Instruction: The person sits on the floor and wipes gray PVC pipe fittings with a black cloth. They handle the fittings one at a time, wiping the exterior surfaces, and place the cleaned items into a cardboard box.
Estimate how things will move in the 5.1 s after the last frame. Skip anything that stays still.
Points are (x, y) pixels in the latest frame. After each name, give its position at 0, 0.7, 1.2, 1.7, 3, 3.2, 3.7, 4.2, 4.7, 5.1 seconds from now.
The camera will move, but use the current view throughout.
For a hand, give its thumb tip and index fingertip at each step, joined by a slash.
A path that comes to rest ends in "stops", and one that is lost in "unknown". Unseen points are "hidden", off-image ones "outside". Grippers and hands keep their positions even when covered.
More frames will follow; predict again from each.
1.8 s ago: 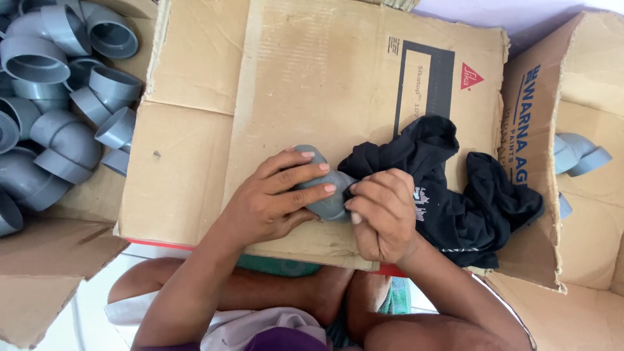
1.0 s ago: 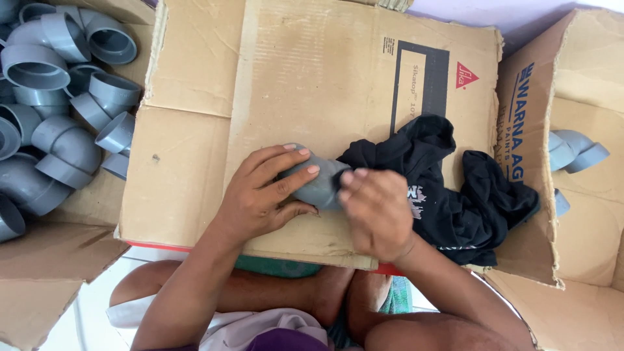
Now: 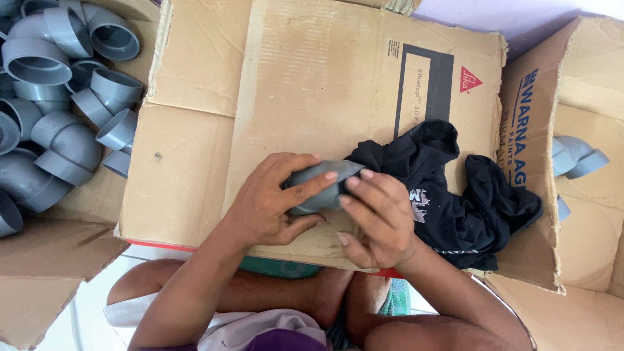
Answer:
left hand: (331, 219)/(336, 176) (328, 224)/(335, 181) (327, 219)/(331, 174) (325, 226)/(331, 186) (327, 221)/(330, 183) (328, 219)/(325, 175) (328, 221)/(331, 183) (331, 223)/(331, 187) (327, 217)/(329, 188) (328, 217)/(324, 178)
right hand: (338, 237)/(339, 201) (336, 238)/(335, 196) (328, 251)/(325, 209) (339, 229)/(346, 175) (343, 243)/(346, 186) (328, 259)/(322, 219) (343, 234)/(351, 180) (344, 241)/(346, 196) (326, 265)/(321, 237) (336, 256)/(322, 234)

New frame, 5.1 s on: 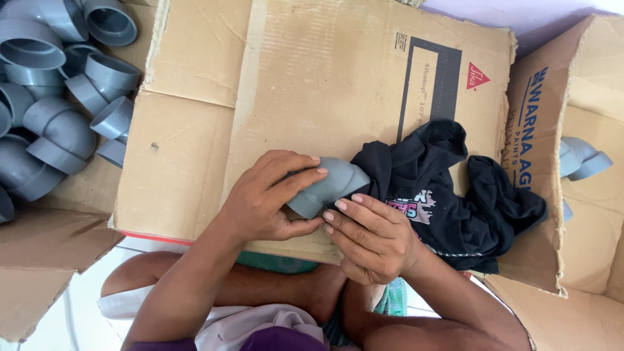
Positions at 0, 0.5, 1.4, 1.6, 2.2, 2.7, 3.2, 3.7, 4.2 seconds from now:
gray PVC elbow fitting: (327, 183) (321, 178) (322, 180) (325, 182) (329, 175) (335, 179) (338, 183) (342, 180) (343, 183)
black cloth with printed logo: (446, 199) (445, 200) (446, 202) (448, 205) (455, 202) (456, 209) (455, 211) (462, 213) (458, 215)
left hand: (328, 213)/(326, 173) (325, 213)/(315, 157) (323, 206)/(320, 165) (329, 212)/(327, 171) (329, 207)/(327, 169) (330, 210)/(331, 175) (335, 203)/(338, 181) (332, 205)/(365, 151) (328, 201)/(366, 160)
right hand: (336, 253)/(322, 230) (347, 239)/(342, 235) (357, 213)/(368, 189) (365, 215)/(348, 187) (359, 194)/(373, 165) (361, 211)/(354, 196) (369, 221)/(356, 202) (366, 207)/(359, 191) (353, 207)/(364, 188)

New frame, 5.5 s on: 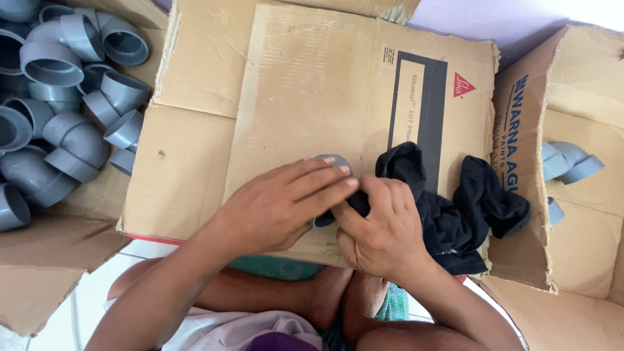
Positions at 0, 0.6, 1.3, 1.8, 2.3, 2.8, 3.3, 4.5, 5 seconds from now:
gray PVC elbow fitting: (330, 187) (313, 189) (301, 184) (308, 193) (295, 197) (292, 212) (296, 214) (313, 209) (317, 207)
black cloth with printed logo: (440, 210) (430, 216) (430, 213) (433, 219) stops
left hand: (317, 205)/(351, 183) (323, 223)/(325, 186) (315, 222)/(322, 196) (320, 218)/(350, 195) (300, 221)/(319, 198) (306, 226)/(320, 194) (288, 209)/(306, 194) (310, 234)/(335, 188) (318, 216)/(339, 188)
right hand: (350, 218)/(337, 195) (325, 222)/(315, 196) (324, 232)/(313, 205) (330, 229)/(323, 223) (330, 233)/(312, 214) (325, 236)/(315, 232) (326, 229)/(308, 218) (343, 233)/(324, 228) (337, 223)/(324, 217)

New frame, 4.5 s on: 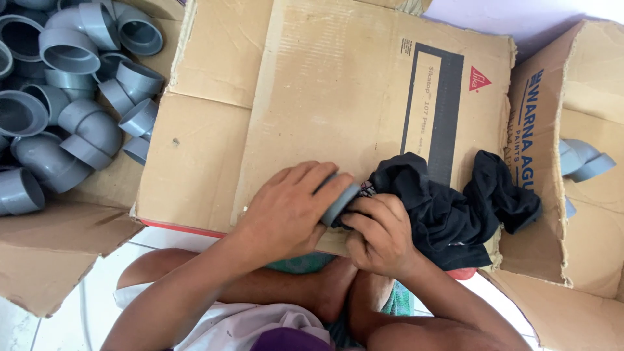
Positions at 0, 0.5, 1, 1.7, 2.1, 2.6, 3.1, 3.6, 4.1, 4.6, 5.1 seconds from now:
gray PVC elbow fitting: (329, 196) (333, 193) (331, 188) (330, 185) (314, 169) (318, 177) (326, 175) (325, 176) (334, 185) (338, 178) (317, 178)
left hand: (324, 222)/(351, 175) (333, 202)/(357, 174) (348, 203)/(337, 168) (350, 206)/(322, 175) (334, 187)/(293, 141) (321, 202)/(310, 171) (315, 191)/(341, 159) (317, 183)/(341, 167) (320, 198)/(358, 159) (342, 189)/(359, 161) (307, 196)/(336, 168)
right hand: (357, 221)/(340, 215) (352, 211)/(339, 204) (396, 203)/(395, 194) (353, 215)/(361, 209) (377, 201)/(369, 197) (359, 206)/(352, 197) (364, 212)/(367, 209) (350, 203)/(337, 189) (350, 214)/(338, 207) (353, 208)/(343, 198) (346, 209)/(333, 195)

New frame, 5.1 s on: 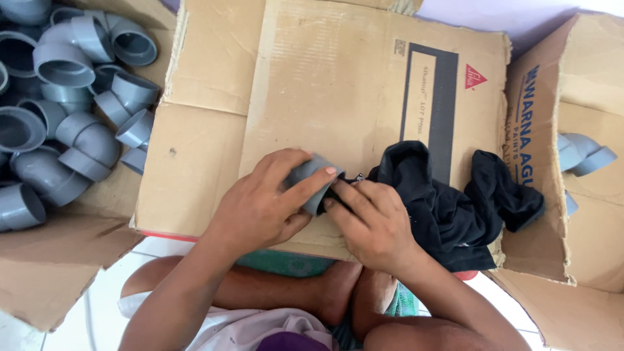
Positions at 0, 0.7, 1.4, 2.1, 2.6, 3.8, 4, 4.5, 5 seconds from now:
gray PVC elbow fitting: (313, 183) (307, 175) (305, 190) (308, 189) (316, 179) (326, 178) (325, 177) (327, 184) (316, 188)
black cloth with printed logo: (449, 207) (442, 210) (441, 210) (442, 207) (442, 209) (441, 212) (443, 214) (439, 218) (434, 219)
left hand: (304, 201)/(331, 172) (319, 203)/(319, 174) (286, 221)/(318, 182) (300, 200)/(320, 177) (317, 206)/(321, 167) (318, 197)/(320, 163) (326, 207)/(316, 161) (318, 206)/(304, 169) (311, 211)/(307, 155)
right hand: (343, 213)/(329, 199) (329, 214)/(315, 206) (326, 226)/(315, 218) (333, 215)/(323, 207) (351, 230)/(339, 205) (357, 187)/(356, 192) (349, 195)/(351, 193) (365, 200)/(379, 205) (357, 219)/(364, 199)

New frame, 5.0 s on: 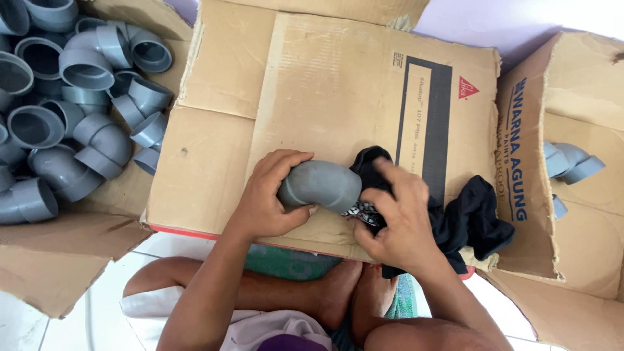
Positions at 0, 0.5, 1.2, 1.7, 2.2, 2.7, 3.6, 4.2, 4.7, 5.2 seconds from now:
gray PVC elbow fitting: (320, 186) (329, 190) (310, 177) (310, 176) (310, 181) (318, 171) (317, 179) (321, 177) (321, 178) (313, 179)
left hand: (314, 208)/(312, 156) (305, 184)/(323, 179) (313, 195)/(298, 149) (313, 204)/(279, 129) (308, 191)/(299, 150) (312, 198)/(305, 154) (307, 194)/(296, 149) (313, 188)/(312, 161) (301, 181)/(315, 172) (315, 185)/(282, 151)
right hand: (358, 217)/(365, 197) (363, 211)/(362, 197) (349, 191)/(349, 186) (357, 193)/(347, 157) (347, 191)/(348, 173) (352, 189)/(357, 175) (353, 191)/(358, 161) (352, 191)/(359, 161) (354, 191)/(351, 164) (353, 195)/(344, 176)

